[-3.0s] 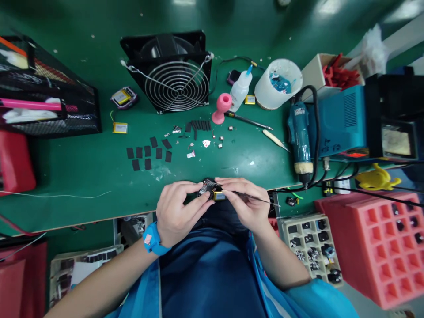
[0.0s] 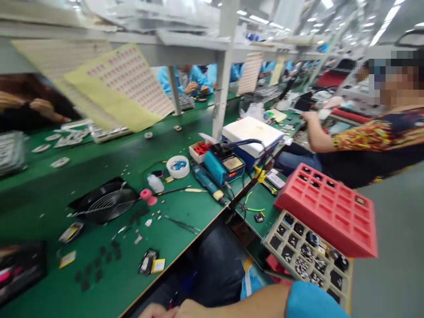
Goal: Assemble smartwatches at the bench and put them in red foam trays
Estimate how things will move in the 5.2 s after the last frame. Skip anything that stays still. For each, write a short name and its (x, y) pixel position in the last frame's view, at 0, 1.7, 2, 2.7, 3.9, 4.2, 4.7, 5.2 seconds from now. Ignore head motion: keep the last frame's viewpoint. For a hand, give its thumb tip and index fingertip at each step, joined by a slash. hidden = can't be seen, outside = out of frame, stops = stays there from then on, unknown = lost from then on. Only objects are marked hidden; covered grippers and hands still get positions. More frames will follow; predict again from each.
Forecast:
red test probe: hidden hidden (126, 296) (139, 290) (139, 292) stops
black test probe: hidden (175, 251) (162, 254) (154, 261) stops

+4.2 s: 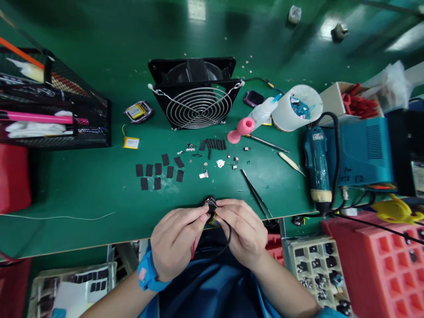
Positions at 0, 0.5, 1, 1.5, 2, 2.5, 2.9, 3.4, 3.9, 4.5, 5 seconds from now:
black smartwatch module with yellow battery: (211, 206) (211, 206) (211, 206) (211, 206) (211, 206) (210, 210) (220, 256) (223, 281) (229, 310) (234, 268) (221, 252)
red test probe: (196, 235) (196, 235) (196, 236) (191, 226) (152, 290) hidden hidden hidden hidden hidden hidden
black test probe: (224, 220) (224, 221) (225, 221) (230, 221) (230, 272) hidden hidden hidden hidden hidden hidden
left hand: (203, 219)/(211, 220) (203, 219)/(210, 219) (202, 220)/(211, 220) (202, 223)/(198, 224) (157, 283)/(166, 275) (215, 227)/(228, 207) (228, 274)/(226, 241) (223, 291)/(230, 238) outside/(235, 246) (236, 295)/(234, 243) (226, 263)/(230, 237)
right hand: (219, 220)/(212, 214) (218, 220)/(213, 215) (220, 219)/(214, 215) (223, 220)/(216, 217) (228, 273)/(227, 269) (231, 236)/(225, 235) (238, 292)/(246, 277) outside/(249, 310) outside (244, 298)/(254, 284) (238, 285)/(239, 258)

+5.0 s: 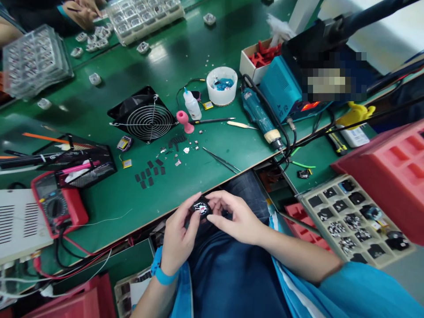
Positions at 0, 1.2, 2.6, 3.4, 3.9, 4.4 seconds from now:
black smartwatch module with yellow battery: (201, 208) (213, 217) (203, 211) (202, 212) (200, 211) (213, 212)
left hand: (199, 210)/(200, 195) (218, 224)/(214, 202) (211, 216)/(203, 200) (209, 217)/(200, 201) (209, 216)/(195, 201) (216, 223)/(206, 202)
right hand: (207, 219)/(204, 202) (211, 209)/(210, 206) (214, 221)/(207, 207) (228, 223)/(205, 225) (221, 218)/(211, 218) (211, 207)/(205, 207)

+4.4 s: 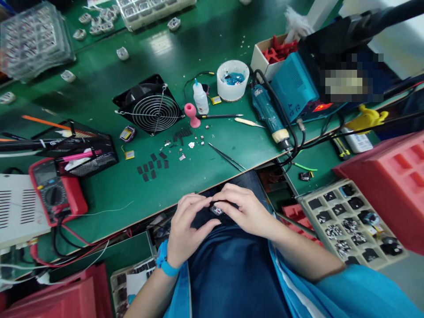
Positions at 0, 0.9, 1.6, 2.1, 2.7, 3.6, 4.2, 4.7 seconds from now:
black smartwatch module with yellow battery: (216, 208) (212, 220) (180, 190) (179, 191) (181, 188) stops
left hand: (220, 220)/(211, 198) (223, 231)/(212, 205) (192, 197)/(181, 179) (182, 195)/(176, 183) (186, 194)/(180, 180) stops
right hand: (216, 203)/(210, 203) (222, 226)/(218, 209) (179, 192)/(187, 179) (192, 203)/(178, 203) (200, 199)/(188, 199) (205, 199)/(191, 209) (205, 199)/(186, 205) (206, 200)/(190, 209)

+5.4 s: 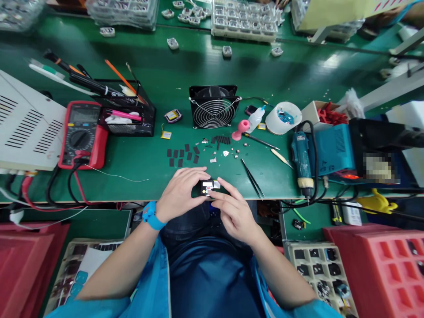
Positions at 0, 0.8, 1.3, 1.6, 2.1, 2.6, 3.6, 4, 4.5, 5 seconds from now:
black smartwatch module with yellow battery: (207, 187) (206, 187) (205, 188) (205, 189) (205, 188) (205, 187) (206, 187) (207, 186) (215, 184) (216, 187)
black tweezers: (252, 178) (252, 178) (252, 178) (252, 178) (252, 178) (252, 178) (252, 178) (252, 178) (253, 168) (258, 203)
left hand: (208, 194)/(210, 181) (206, 194)/(210, 182) (204, 194)/(210, 183) (205, 194)/(209, 182) (205, 194)/(209, 182) (206, 193)/(209, 182) (207, 195)/(209, 182) (208, 192)/(211, 179) (216, 189)/(223, 172) (215, 193)/(221, 180)
right hand: (224, 208)/(209, 209) (224, 207)/(208, 208) (223, 208)/(205, 205) (223, 206)/(207, 202) (222, 208)/(207, 206) (222, 207)/(207, 205) (225, 205)/(211, 202) (234, 193)/(224, 189) (254, 172)/(256, 176) (240, 196)/(237, 195)

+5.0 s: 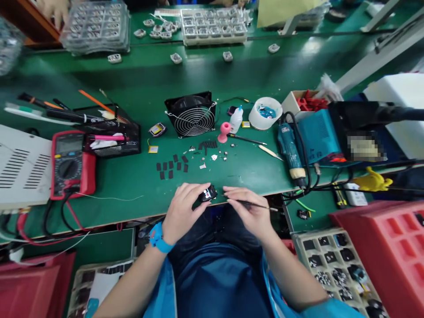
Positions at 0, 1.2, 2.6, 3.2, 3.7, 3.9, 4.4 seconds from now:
black tweezers: (250, 203) (235, 214) (236, 214) (237, 214) (239, 208) (239, 210) (239, 198)
left hand: (208, 200)/(212, 186) (209, 200)/(204, 204) (208, 200)/(200, 207) stops
right hand: (232, 199)/(228, 199) (218, 208)/(213, 209) (218, 208)/(212, 205) (218, 207)/(212, 205) (220, 204)/(215, 203) (219, 206)/(214, 204) (222, 195)/(219, 195)

